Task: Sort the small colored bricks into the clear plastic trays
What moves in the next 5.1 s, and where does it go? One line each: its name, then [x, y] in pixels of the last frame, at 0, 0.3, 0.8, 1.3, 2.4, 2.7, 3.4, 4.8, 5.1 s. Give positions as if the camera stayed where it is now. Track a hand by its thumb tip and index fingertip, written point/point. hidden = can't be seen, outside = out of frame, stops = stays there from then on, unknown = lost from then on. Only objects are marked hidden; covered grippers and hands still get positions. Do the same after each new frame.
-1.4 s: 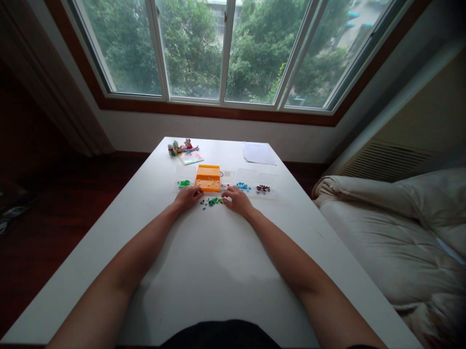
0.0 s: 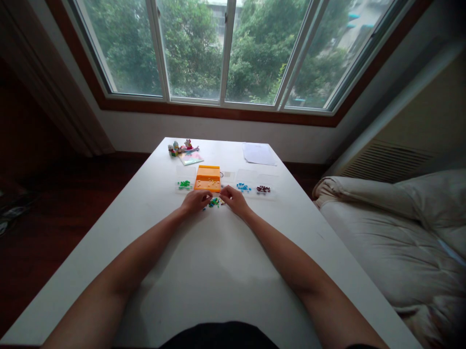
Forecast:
small green brick: hidden [214, 198] [213, 194] [186, 182] hidden hidden hidden hidden hidden
small dark red brick: [221, 195] hidden hidden hidden [227, 195] [227, 194] [265, 180] hidden hidden
left hand: [210, 198]/[211, 198] [214, 200]/[216, 197] [211, 197]/[212, 195] [187, 183]/[186, 181] [178, 182]/[177, 180] [176, 182]/[175, 179] [177, 180]/[178, 178] [203, 195]/[204, 196] [203, 195]/[204, 196]
right hand: [220, 197]/[221, 196] [217, 197]/[219, 196] [221, 196]/[220, 196] [226, 203]/[223, 203] [229, 196]/[226, 196] [230, 196]/[227, 196] [268, 180]/[267, 178] [223, 200]/[219, 195] [220, 203]/[215, 200]

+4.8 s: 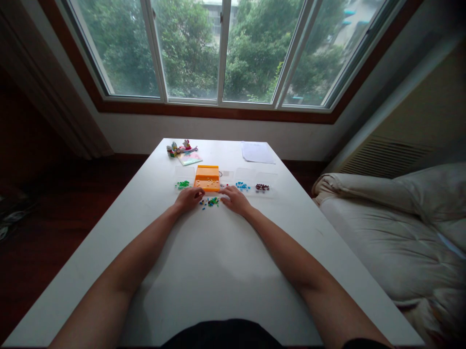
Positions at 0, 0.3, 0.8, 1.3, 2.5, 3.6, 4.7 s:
small blue brick: hidden hidden hidden hidden [212, 199] [237, 184] hidden
right hand: [222, 199]/[218, 194] [218, 202]/[213, 199] [219, 201]/[214, 200] [219, 202]/[212, 201] [218, 204]/[211, 204] [238, 185]/[234, 182] [218, 202]/[214, 202]

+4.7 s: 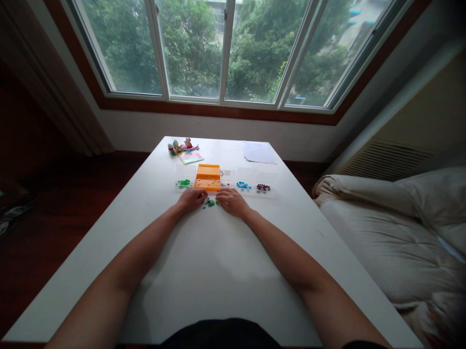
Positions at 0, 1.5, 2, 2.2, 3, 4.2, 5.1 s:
right hand: [219, 201]/[215, 201] [214, 205]/[209, 204] [214, 206]/[209, 207] [214, 206]/[210, 207] [217, 201]/[214, 202] [212, 184]/[210, 185] [211, 196]/[209, 197]

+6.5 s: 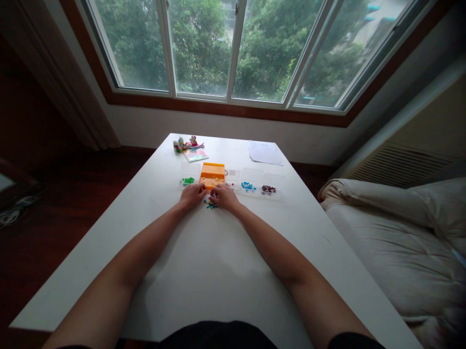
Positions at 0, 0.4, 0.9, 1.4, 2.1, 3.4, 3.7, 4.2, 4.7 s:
left hand: [206, 191]/[205, 192] [206, 191]/[205, 192] [206, 191]/[205, 192] [207, 191]/[205, 192] [200, 186]/[201, 184] [199, 186]/[202, 180] [199, 186]/[202, 181] [201, 187]/[204, 185] [201, 187]/[203, 185]
right hand: [210, 199]/[212, 197] [210, 199]/[212, 197] [214, 196]/[211, 195] [213, 196]/[208, 196] [209, 197]/[209, 199] [248, 186]/[246, 185] [245, 188]/[244, 186] [268, 185]/[261, 184] [262, 185]/[259, 184]

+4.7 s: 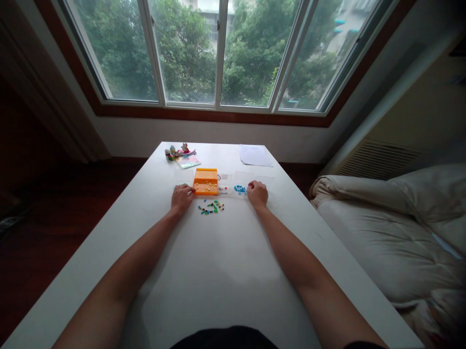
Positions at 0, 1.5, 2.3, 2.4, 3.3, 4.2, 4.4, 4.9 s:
small dark red brick: hidden hidden hidden hidden hidden [224, 204] [224, 203] [262, 184]
left hand: [193, 193]/[196, 191] [191, 191]/[195, 189] [192, 192]/[196, 191] [192, 192]/[196, 191] [191, 191]/[195, 189] [204, 199]/[206, 200] stops
right hand: [252, 187]/[249, 187] [231, 194]/[229, 194] [240, 194]/[237, 190] [240, 195]/[236, 190] [261, 189]/[257, 190] [226, 205]/[225, 205] [226, 205]/[225, 206] [264, 185]/[264, 185]

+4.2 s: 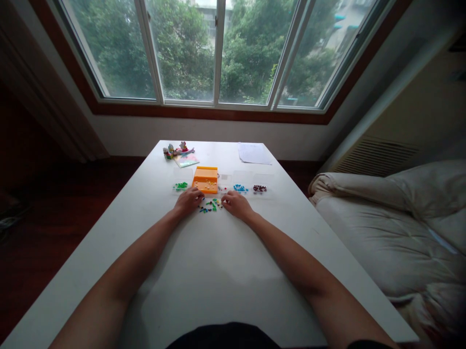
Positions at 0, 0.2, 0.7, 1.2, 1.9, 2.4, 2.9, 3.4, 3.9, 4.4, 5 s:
small dark red brick: [222, 203] [222, 201] [260, 182] hidden hidden hidden hidden hidden hidden hidden hidden
small green brick: hidden hidden hidden hidden hidden hidden hidden hidden [207, 202] [188, 183] [182, 184]
left hand: [202, 198]/[204, 199] [202, 199]/[204, 199] [203, 200]/[204, 200] [207, 199]/[208, 200] [207, 199]/[209, 201] [207, 200]/[208, 201] [208, 202]/[212, 203] [209, 204]/[209, 204] [207, 203]/[208, 204] [188, 185]/[188, 185] [182, 184]/[183, 185]
right hand: [224, 203]/[223, 203] [224, 203]/[223, 205] [262, 183]/[262, 182] [243, 189]/[240, 188] [223, 216]/[224, 215] [229, 196]/[229, 197] [248, 183]/[247, 181] [231, 196]/[228, 196] [225, 209]/[222, 207] stops

